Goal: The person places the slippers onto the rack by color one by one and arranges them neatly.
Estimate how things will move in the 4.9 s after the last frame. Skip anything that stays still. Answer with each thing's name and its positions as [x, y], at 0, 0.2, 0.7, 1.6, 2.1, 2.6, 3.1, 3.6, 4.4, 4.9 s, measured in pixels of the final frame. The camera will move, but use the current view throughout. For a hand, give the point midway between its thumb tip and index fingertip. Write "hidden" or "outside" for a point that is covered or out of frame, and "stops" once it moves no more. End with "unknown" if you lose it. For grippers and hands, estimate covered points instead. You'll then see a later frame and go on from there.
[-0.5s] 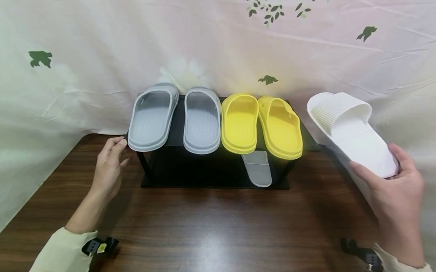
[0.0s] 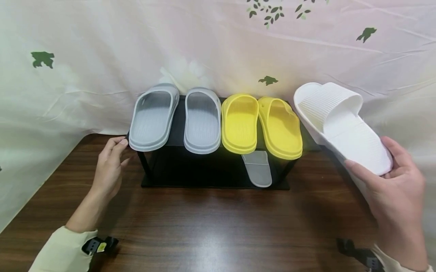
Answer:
white ribbed slide slipper: [342, 129] [332, 126] [310, 128] [267, 139] [242, 155] [219, 173] [214, 186] [221, 178] [232, 165] [232, 159]
right hand: [368, 153] [360, 150] [343, 151] [307, 159] [283, 170] [260, 184] [249, 193] [247, 185] [251, 173] [246, 167]

